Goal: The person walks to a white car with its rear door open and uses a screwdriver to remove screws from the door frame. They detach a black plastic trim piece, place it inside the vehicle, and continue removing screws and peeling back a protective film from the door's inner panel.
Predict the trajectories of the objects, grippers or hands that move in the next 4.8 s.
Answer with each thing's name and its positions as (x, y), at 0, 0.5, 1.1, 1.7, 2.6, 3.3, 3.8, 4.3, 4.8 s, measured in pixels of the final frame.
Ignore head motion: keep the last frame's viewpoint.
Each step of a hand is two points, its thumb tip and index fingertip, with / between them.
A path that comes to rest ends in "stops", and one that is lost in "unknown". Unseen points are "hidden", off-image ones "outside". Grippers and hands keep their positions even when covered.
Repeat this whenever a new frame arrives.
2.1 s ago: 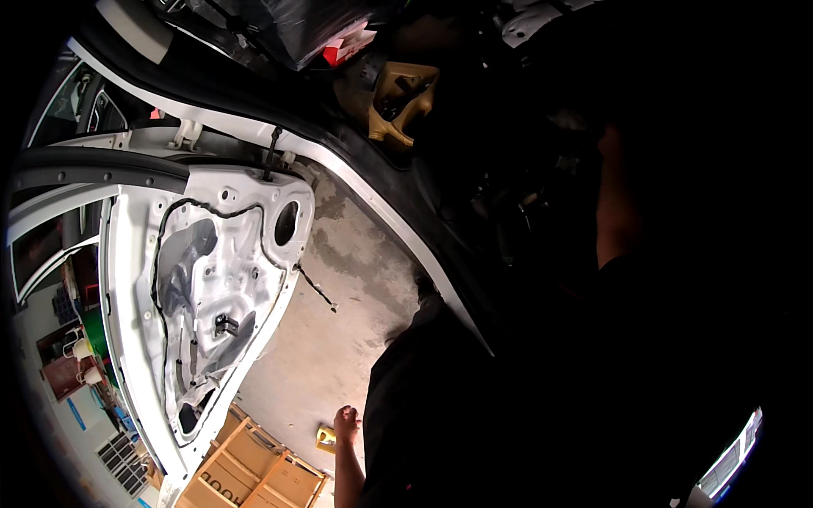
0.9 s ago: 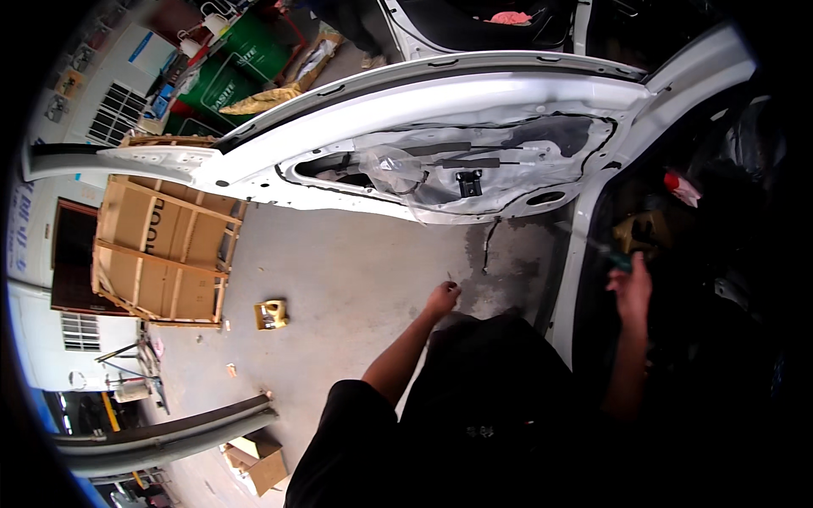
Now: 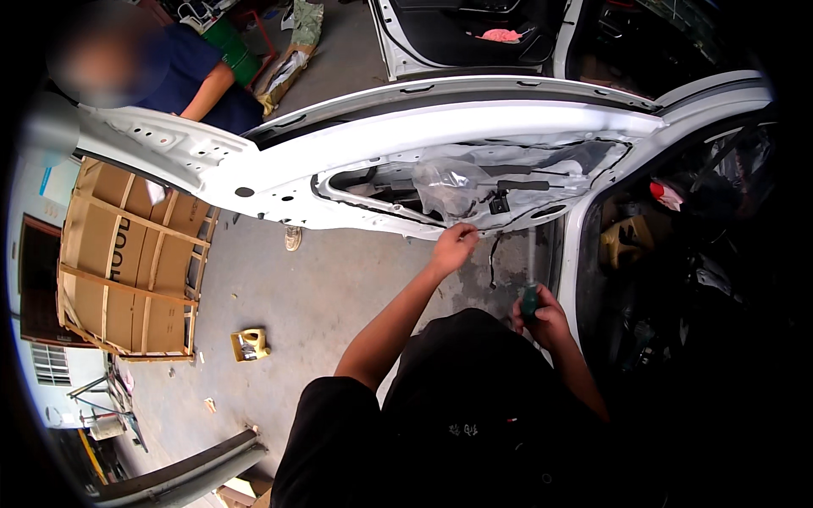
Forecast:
green-handled screwdriver: (528, 287) (507, 264) (519, 282) (514, 283) (516, 296) (449, 310) (432, 356) (467, 341) (437, 381)
left hand: (474, 235)/(473, 229) (409, 220)/(412, 215) (404, 182)/(407, 190) (443, 269)/(445, 270) (502, 293)/(511, 299) (454, 311)/(450, 308) (445, 365)/(438, 363) (489, 343)/(482, 336) (442, 390)/(436, 388)
right hand: (539, 306)/(528, 294) (504, 287)/(505, 290) (518, 303)/(521, 304) (515, 301)/(522, 302) (523, 313)/(521, 295) (630, 323)/(631, 323) (633, 359)/(634, 362) (614, 314)/(620, 315) (519, 326)/(517, 330)

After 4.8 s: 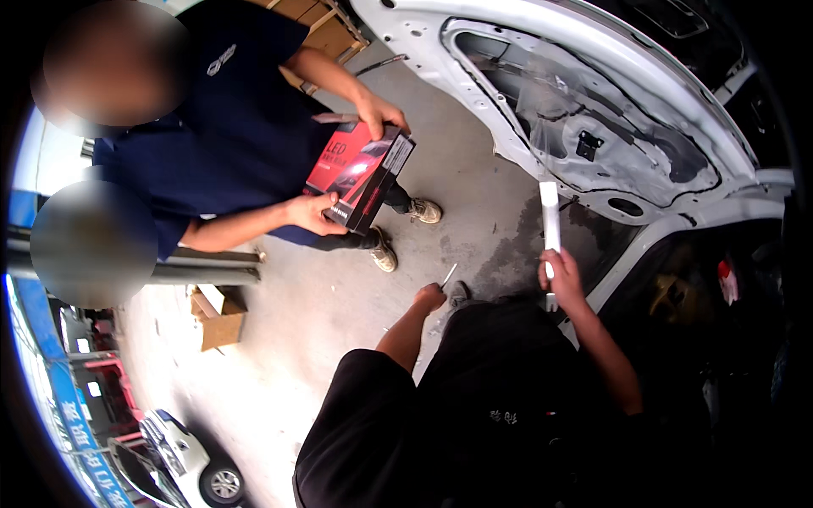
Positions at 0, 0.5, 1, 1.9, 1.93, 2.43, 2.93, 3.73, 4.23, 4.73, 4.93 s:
green-handled screwdriver: (443, 284) (428, 317) (424, 317) (435, 307) (435, 308) (425, 317) (428, 316) (418, 322) (421, 319) (431, 311) (431, 316)
flat forked metal pry tool: (551, 244) (453, 238) (443, 207) (409, 267) (412, 262) (429, 243) (429, 224) (397, 194) (459, 143) (547, 303) (546, 297)
left hand: (442, 295)/(438, 291) (431, 328)/(428, 327) (428, 328)/(425, 326) (437, 318)/(435, 315) (437, 319)/(434, 316) (427, 329)/(424, 327) (431, 328)/(426, 324) (420, 333)/(417, 331) (423, 329)/(419, 327) (432, 322)/(427, 322) (434, 325)/(428, 324)
right hand: (545, 254)/(542, 258) (454, 248)/(451, 254) (438, 212)/(437, 219) (398, 268)/(400, 275) (404, 260)/(405, 267) (420, 245)/(425, 257) (415, 227)/(424, 237) (389, 190)/(387, 199) (452, 157)/(459, 165) (532, 286)/(541, 290) (532, 284)/(543, 290)

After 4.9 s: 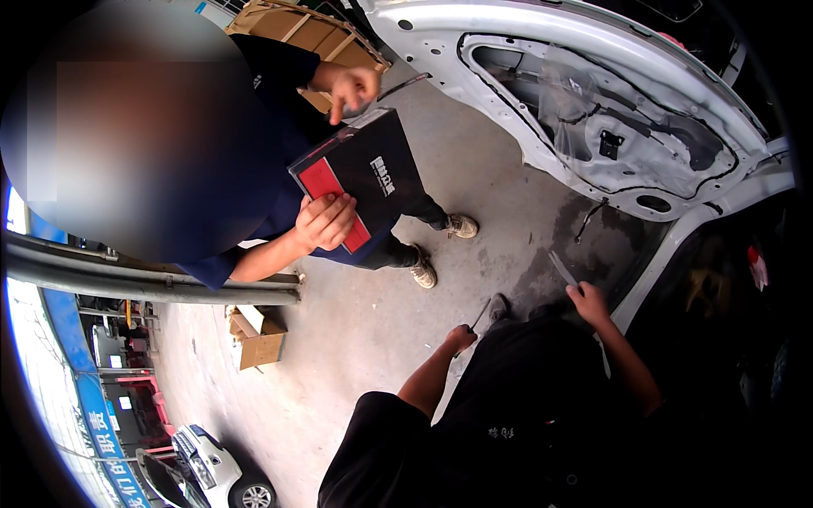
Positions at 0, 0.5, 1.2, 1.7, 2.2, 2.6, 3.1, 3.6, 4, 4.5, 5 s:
green-handled screwdriver: (471, 328) (480, 321) (481, 327) (481, 321) (484, 321) (484, 323) (484, 313) (504, 292) (521, 273) (529, 253) (514, 252)
flat forked metal pry tool: (583, 302) (565, 269) (580, 262) (591, 272) (578, 279) (575, 288) (590, 290) (611, 288) (642, 303) (655, 339) hidden
left hand: (474, 337)/(469, 336) (483, 331)/(476, 330) (487, 335)/(482, 337) (489, 332)/(483, 334) (495, 327)/(486, 331) (491, 325)/(482, 332) (490, 319)/(479, 325) (512, 301)/(500, 300) (522, 280)/(508, 277) (529, 262)/(515, 254) (517, 256)/(504, 251)
right hand: (569, 289)/(580, 295) (547, 263)/(557, 270) (572, 248)/(574, 276) (582, 261)/(584, 288) (576, 268)/(570, 289) (573, 280)/(567, 296) (586, 282)/(581, 296) (609, 274)/(605, 283) (641, 285)/(637, 293) (670, 332)/(667, 330) (657, 408)/(656, 404)

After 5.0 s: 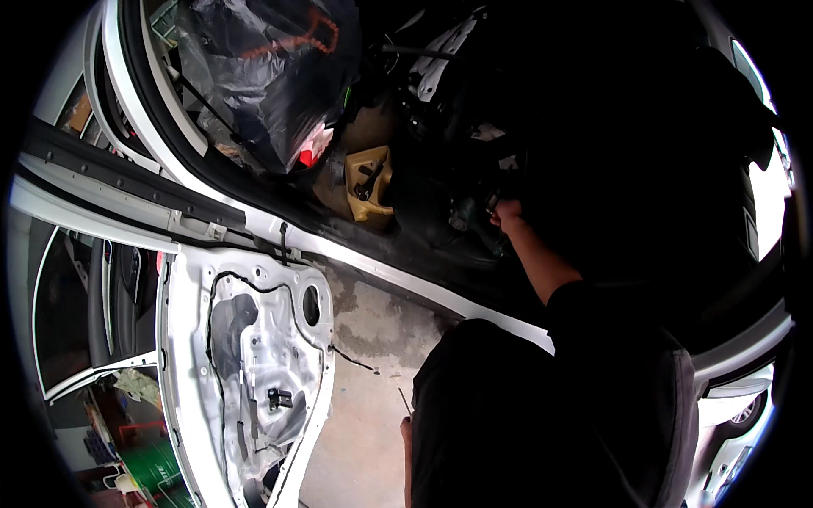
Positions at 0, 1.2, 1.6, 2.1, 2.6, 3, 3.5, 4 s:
green-handled screwdriver: (410, 413) (423, 405) (417, 431) (390, 464) (351, 466) (327, 470) (315, 472) (314, 473)
left hand: (413, 411)/(413, 420) (433, 403)/(432, 408) (426, 428)/(427, 429) (398, 467)/(400, 465) (357, 468)/(360, 466) (335, 472)/(330, 468) (323, 475)/(317, 470) (321, 478)/(314, 473)
right hand: (494, 201)/(491, 205) (410, 382)/(405, 378) (372, 405)/(369, 401) (295, 464)/(288, 462) (294, 455)/(295, 452) stops

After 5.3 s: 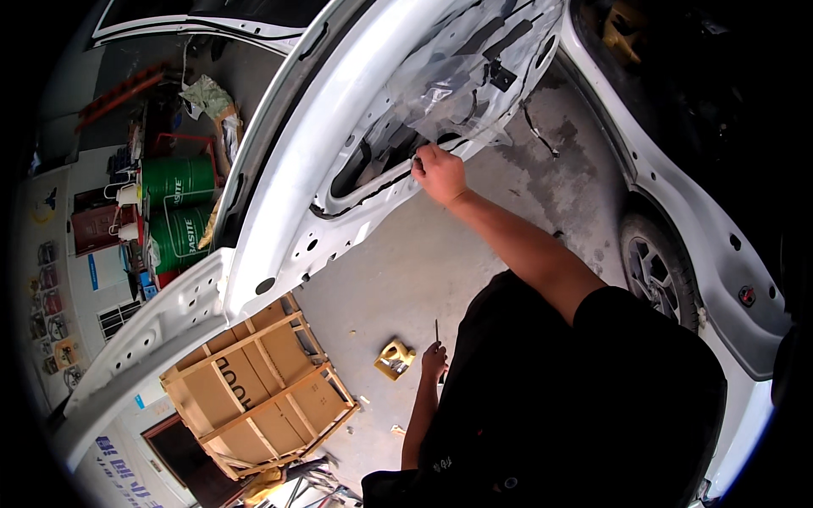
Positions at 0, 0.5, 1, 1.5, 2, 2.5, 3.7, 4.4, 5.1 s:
green-handled screwdriver: (437, 343) (408, 323) (414, 302) (427, 304) (421, 301) (447, 307) (646, 185) (684, 77) hidden
left hand: (443, 348)/(439, 340) (411, 328)/(410, 322) (419, 307)/(418, 302) (433, 308)/(431, 302) (427, 305)/(425, 298) (453, 311)/(453, 308) (443, 285)/(438, 281) (531, 203)/(525, 202) (555, 191)/(545, 185)
right hand: (418, 160)/(423, 157) (422, 156)/(424, 150) (422, 156)/(415, 145) (372, 159)/(376, 143) (363, 146)/(370, 140) (352, 134)/(350, 138) (644, 197)/(636, 205) (718, 129)/(723, 136) (702, 103)/(701, 96)

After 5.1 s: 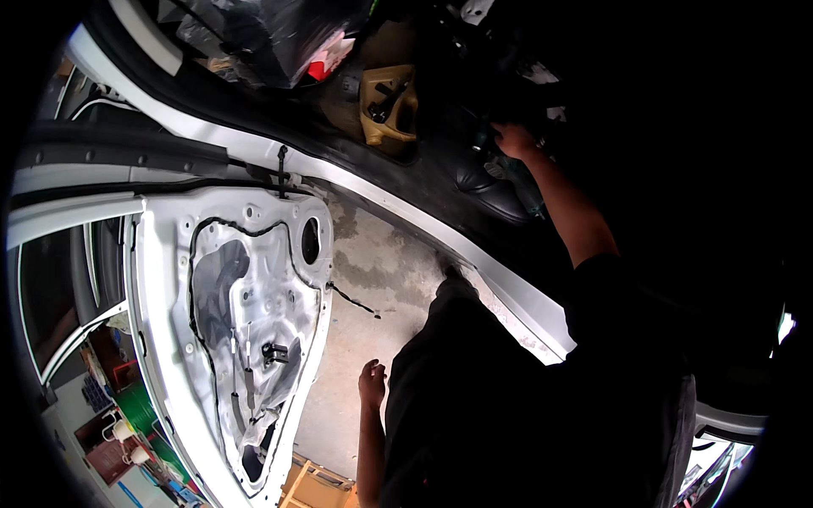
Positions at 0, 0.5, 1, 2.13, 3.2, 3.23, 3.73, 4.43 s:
translucent plastic protective film: (254, 358) (254, 358) (254, 358) (277, 353) (263, 338) (264, 337) (270, 354) (269, 369)
small cutting pliers: hidden hidden (531, 171) (381, 356) (312, 341) (312, 340) (313, 346) (313, 358)
left hand: (382, 372)/(376, 363) (400, 396)/(396, 394) (290, 398)/(286, 414) (302, 357)/(301, 341) (304, 345)/(304, 341) (305, 343)/(304, 340) (304, 348)/(302, 346) (297, 345)/(295, 346)
right hand: (498, 133)/(495, 122) (553, 139)/(555, 130) (532, 146)/(529, 138) (380, 368)/(389, 357) (311, 348)/(316, 346) stops

